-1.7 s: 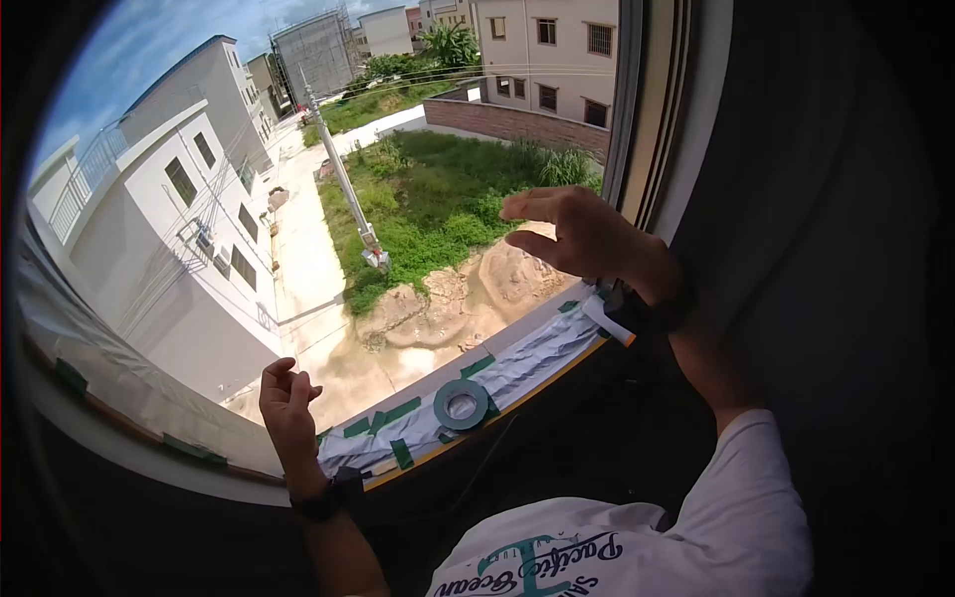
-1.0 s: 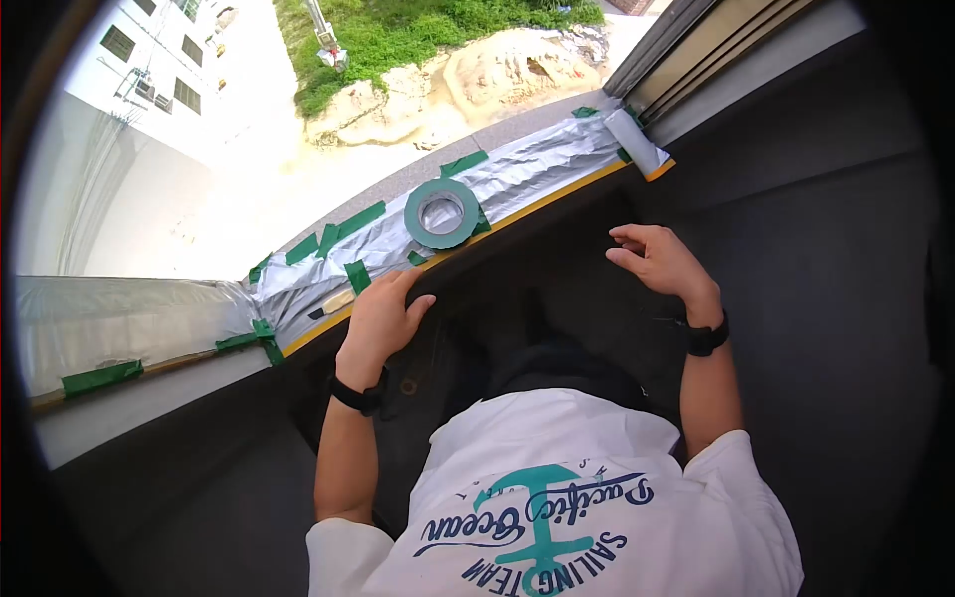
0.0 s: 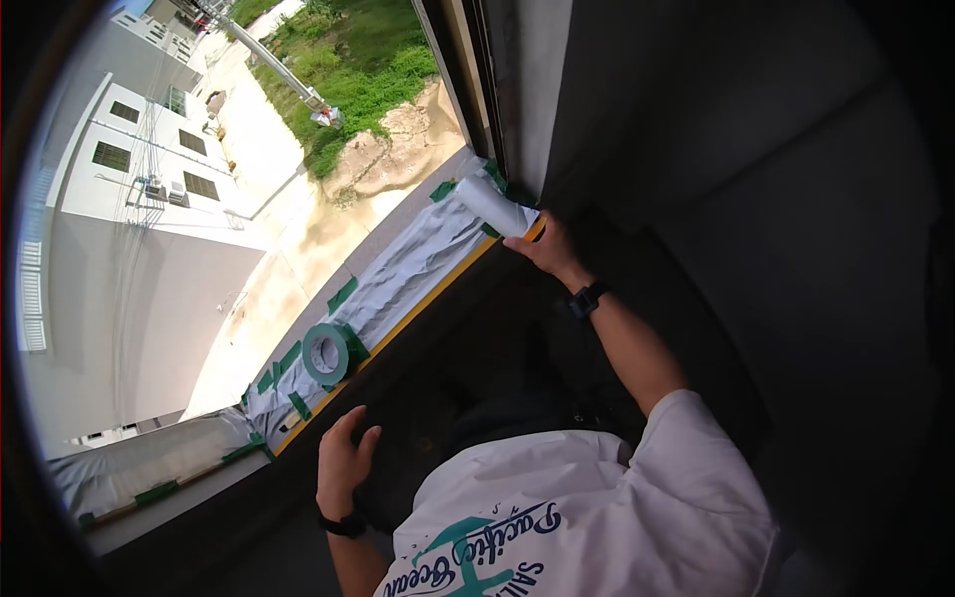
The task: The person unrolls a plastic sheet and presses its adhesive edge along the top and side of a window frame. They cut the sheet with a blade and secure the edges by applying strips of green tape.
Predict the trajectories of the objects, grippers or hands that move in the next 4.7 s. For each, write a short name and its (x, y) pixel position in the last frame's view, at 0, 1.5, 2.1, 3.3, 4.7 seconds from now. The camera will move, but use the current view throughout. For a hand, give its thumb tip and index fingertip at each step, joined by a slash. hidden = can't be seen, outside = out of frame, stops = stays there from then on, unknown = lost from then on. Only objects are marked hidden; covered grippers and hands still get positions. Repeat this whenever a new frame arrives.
roll of plastic masking film with yellow tape edge: (500, 209) (375, 283) (342, 301) (300, 449) (287, 433)
left hand: (376, 432)/(363, 409) (358, 265)/(415, 264) (333, 297)/(389, 274) (228, 356)/(308, 292) (297, 339)/(316, 331)
right hand: (507, 242)/(528, 218) (424, 343)/(420, 296) (357, 370)/(396, 295) (327, 466)/(323, 344) (309, 460)/(321, 430)

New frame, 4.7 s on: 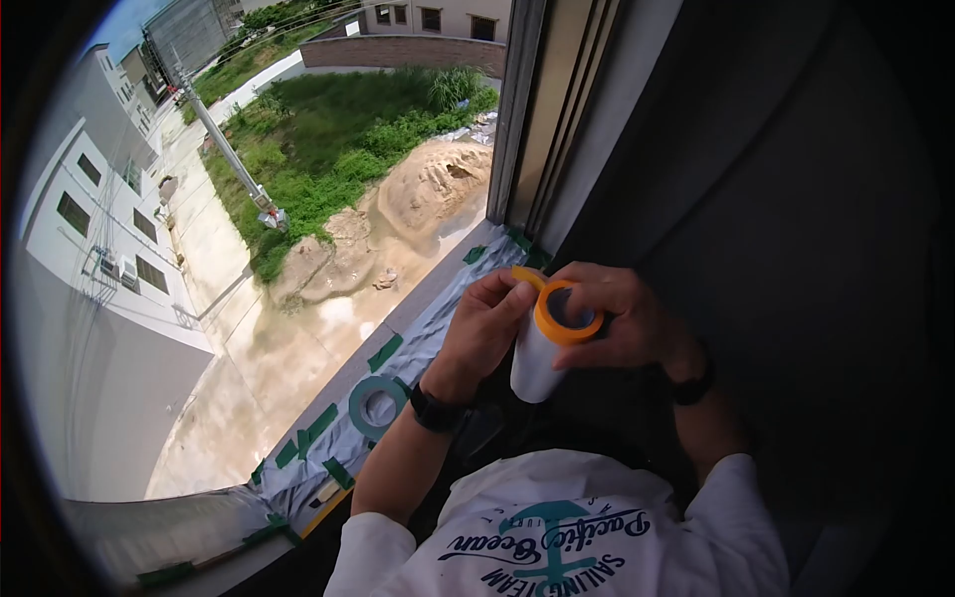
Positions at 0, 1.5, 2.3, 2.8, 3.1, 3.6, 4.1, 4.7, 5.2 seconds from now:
roll of plastic masking film with yellow tape edge: (548, 342) (686, 229) (652, 224) (672, 198) (694, 168) (756, 137) (751, 117) (707, 174) (734, 174)
left hand: (523, 285)/(534, 280) (667, 223)/(675, 213) (624, 155)/(617, 153) (648, 57)/(635, 51) outside unknown
right hand: (558, 371)/(581, 324) (694, 245)/(696, 217) (667, 224)/(667, 206) (688, 200)/(651, 172) (684, 189)/(650, 156) (706, 153)/(681, 136) (681, 153)/(659, 123) (643, 210)/(622, 178) (629, 214)/(605, 197)

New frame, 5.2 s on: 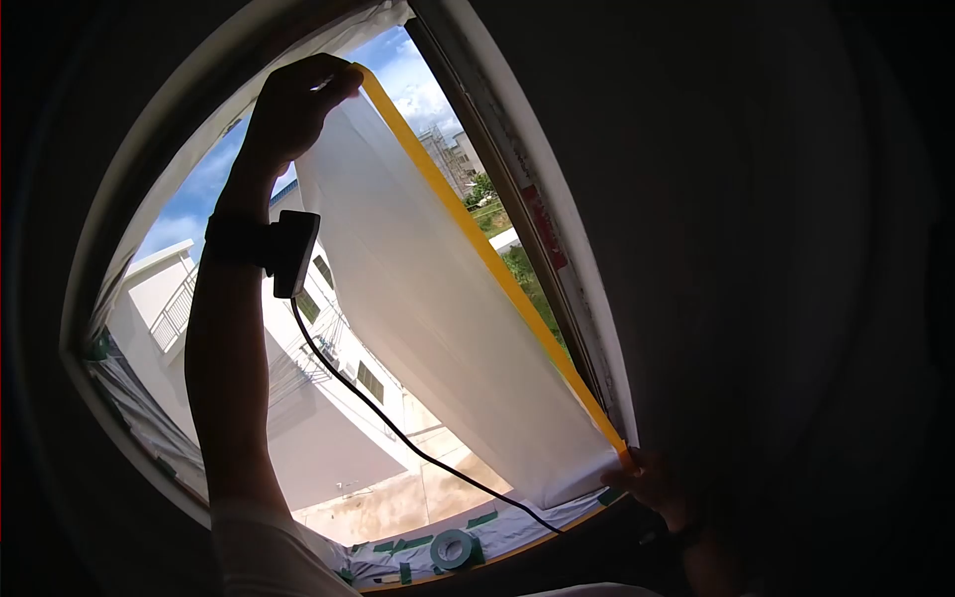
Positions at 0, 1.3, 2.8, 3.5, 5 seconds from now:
roll of plastic masking film with yellow tape edge: (582, 478) (594, 490) (576, 459) (565, 465) (564, 459)
left hand: (356, 75)/(358, 73) outside outside outside outside
right hand: (602, 479)/(609, 457) (601, 446)/(599, 451) (597, 425)/(595, 442) (587, 426)/(588, 448) (588, 415)/(581, 424)

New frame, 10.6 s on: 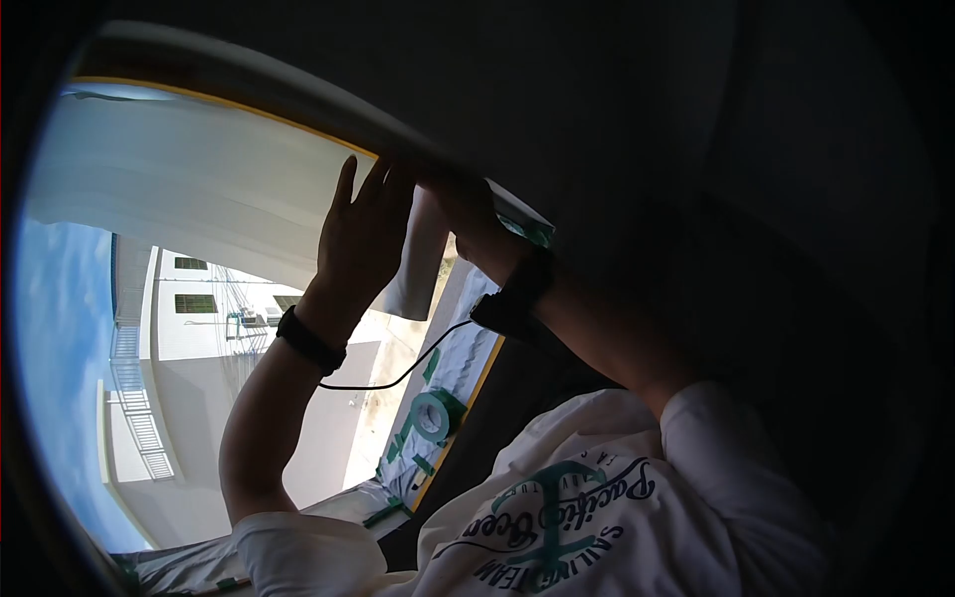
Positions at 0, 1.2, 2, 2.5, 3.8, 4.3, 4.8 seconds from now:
roll of plastic masking film with yellow tape edge: (419, 254) (462, 262) (497, 269) (505, 268) (524, 261) stops
left hand: (390, 210)/(406, 167) (372, 211)/(402, 176) (373, 206)/(403, 176) (377, 207)/(405, 176) (404, 214)/(427, 172) (410, 222)/(432, 176) (414, 220)/(435, 172)
right hand: (417, 168)/(412, 164) (468, 213)/(477, 213) (495, 239)/(503, 234) (507, 232)/(512, 227) (520, 211)/(521, 211) stops

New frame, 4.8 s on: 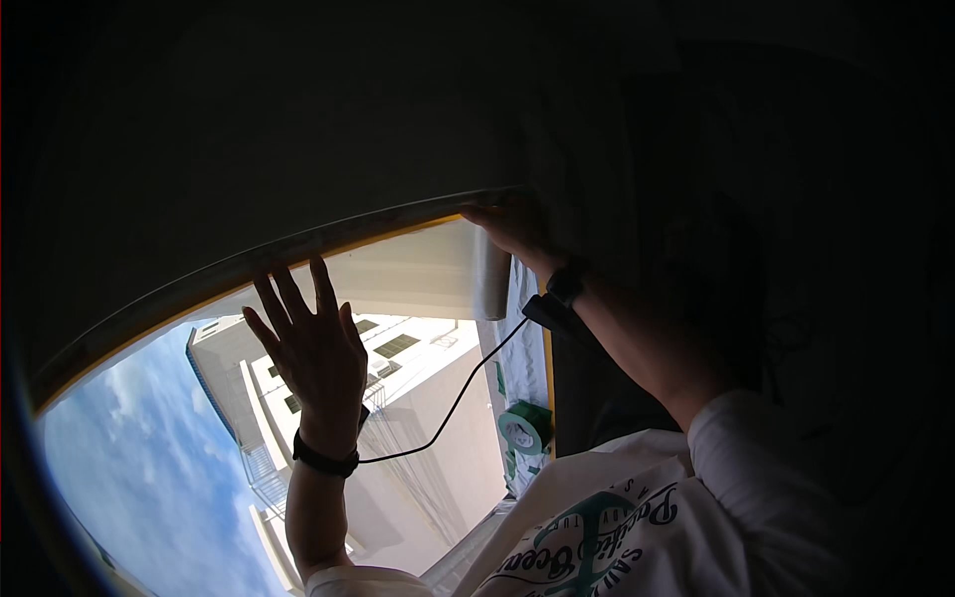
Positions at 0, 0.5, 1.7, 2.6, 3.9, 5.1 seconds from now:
roll of plastic masking film with yellow tape edge: (491, 269) (490, 267) (502, 263) (505, 261) (524, 258) (523, 252)
left hand: (341, 305)/(316, 254) (353, 300)/(316, 251) (463, 257)/(458, 215) (472, 256)/(461, 216) (494, 245)/(489, 209) (503, 238)/(500, 198)
right hand: (465, 207)/(472, 202) (461, 207)/(470, 195) (481, 215)/(483, 205) (490, 204)/(505, 191) (493, 200)/(515, 195) (499, 201)/(505, 195)

